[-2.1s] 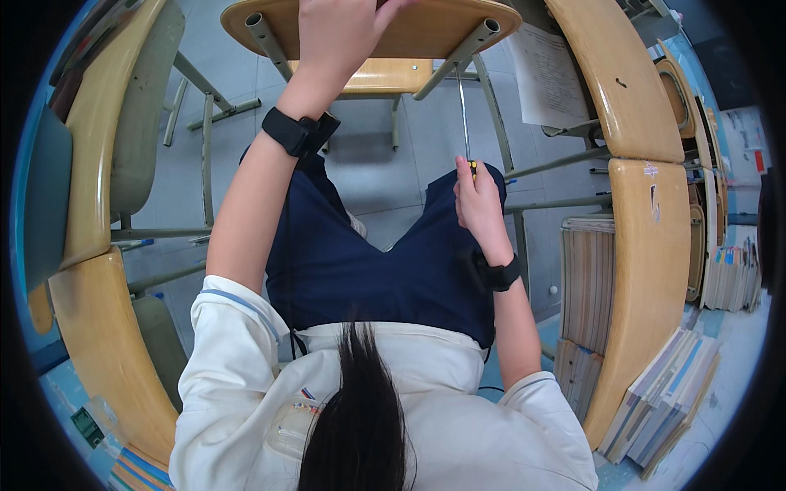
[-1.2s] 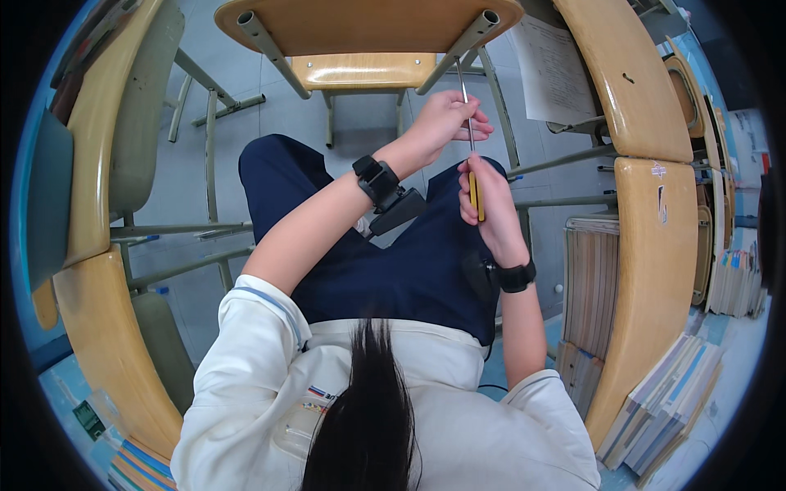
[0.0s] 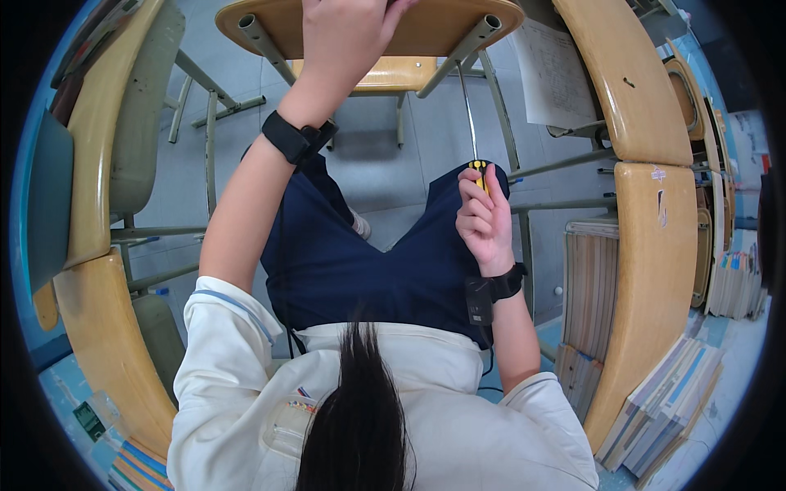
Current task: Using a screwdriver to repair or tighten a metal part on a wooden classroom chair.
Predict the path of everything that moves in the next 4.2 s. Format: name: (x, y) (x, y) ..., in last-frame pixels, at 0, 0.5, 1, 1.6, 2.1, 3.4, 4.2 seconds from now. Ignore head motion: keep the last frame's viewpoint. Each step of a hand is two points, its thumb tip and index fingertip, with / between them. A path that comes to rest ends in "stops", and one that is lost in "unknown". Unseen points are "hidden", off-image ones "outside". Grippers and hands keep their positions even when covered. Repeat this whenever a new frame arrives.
right hand: (490, 165)/(483, 173) (467, 167)/(464, 182) (483, 159)/(468, 174) (488, 146)/(479, 157) (474, 140)/(471, 164) (480, 167)/(462, 195) (484, 165)/(470, 193)

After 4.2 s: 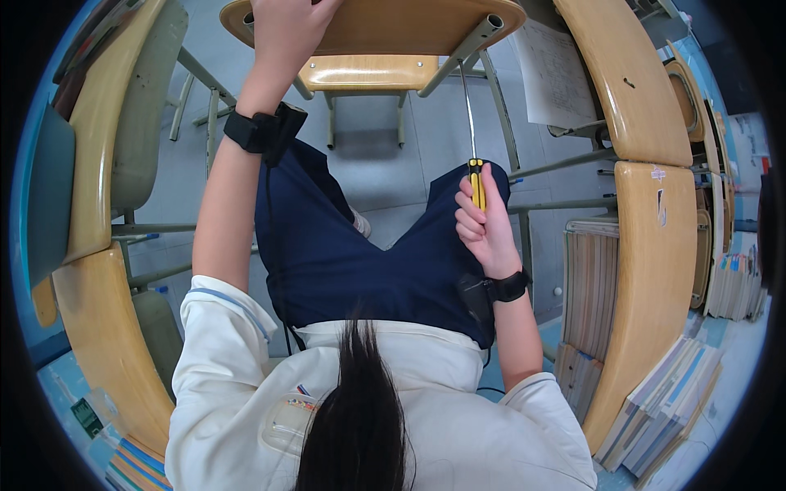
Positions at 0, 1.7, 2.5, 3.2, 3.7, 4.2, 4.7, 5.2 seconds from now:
left hand: outside outside outside outside (478, 99)/(481, 109) (472, 86)/(485, 98) (473, 92)/(480, 108) (479, 99)/(484, 117)
right hand: (485, 165)/(470, 192) (499, 157)/(496, 176) (482, 154)/(472, 177) (459, 156)/(472, 176) (456, 155)/(467, 177) (489, 164)/(480, 183) (484, 162)/(467, 178) (479, 162)/(467, 182)

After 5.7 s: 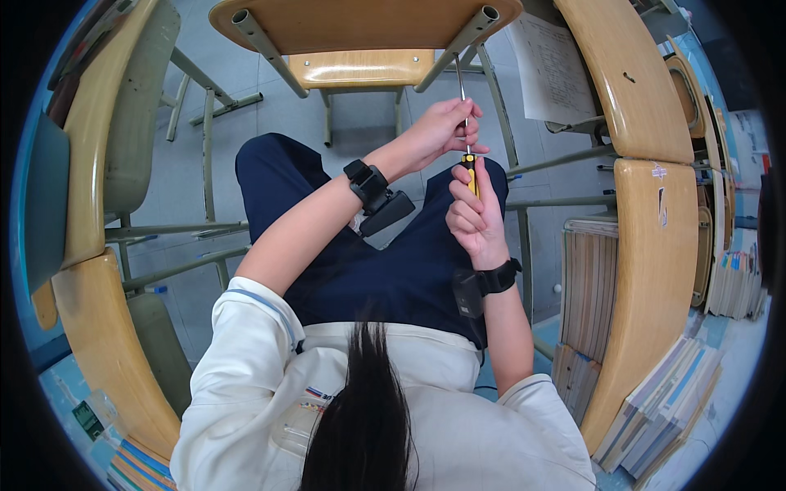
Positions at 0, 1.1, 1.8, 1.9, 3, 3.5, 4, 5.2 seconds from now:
left hand: (472, 97)/(479, 114) (474, 107)/(479, 121) (478, 112)/(484, 121) (477, 111)/(484, 121) (480, 108)/(486, 118) (479, 103)/(486, 116) (475, 103)/(480, 117) (481, 99)/(486, 115)
right hand: (485, 159)/(477, 175) (479, 158)/(457, 176) (472, 160)/(461, 177) (487, 159)/(466, 170) (479, 154)/(467, 174) (496, 160)/(472, 164) (476, 155)/(463, 164) (491, 151)/(472, 158)

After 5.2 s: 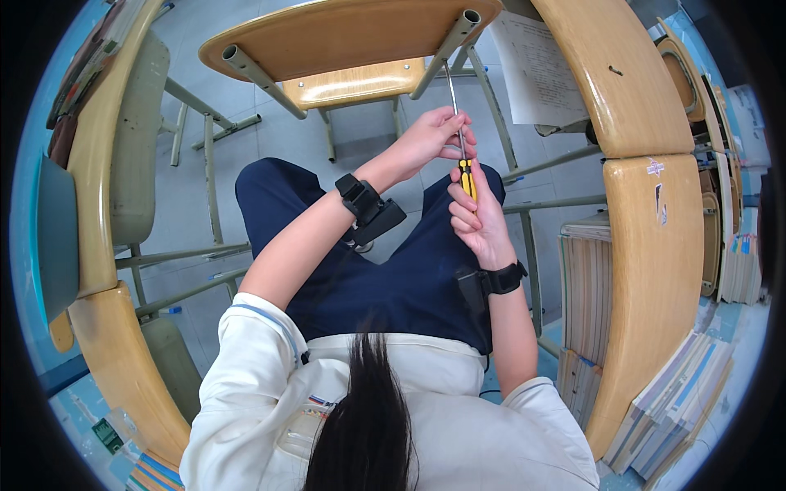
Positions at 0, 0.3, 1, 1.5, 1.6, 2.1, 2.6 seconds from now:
left hand: (465, 109)/(472, 124) (469, 106)/(476, 121) (469, 105)/(477, 120) (468, 103)/(478, 115) (461, 99)/(465, 109) outside (401, 0)/(366, 1)
right hand: (479, 161)/(459, 170) (474, 162)/(459, 176) (471, 159)/(479, 168) (492, 163)/(481, 169) (487, 161)/(471, 173) (474, 159)/(477, 166) (484, 154)/(471, 163)

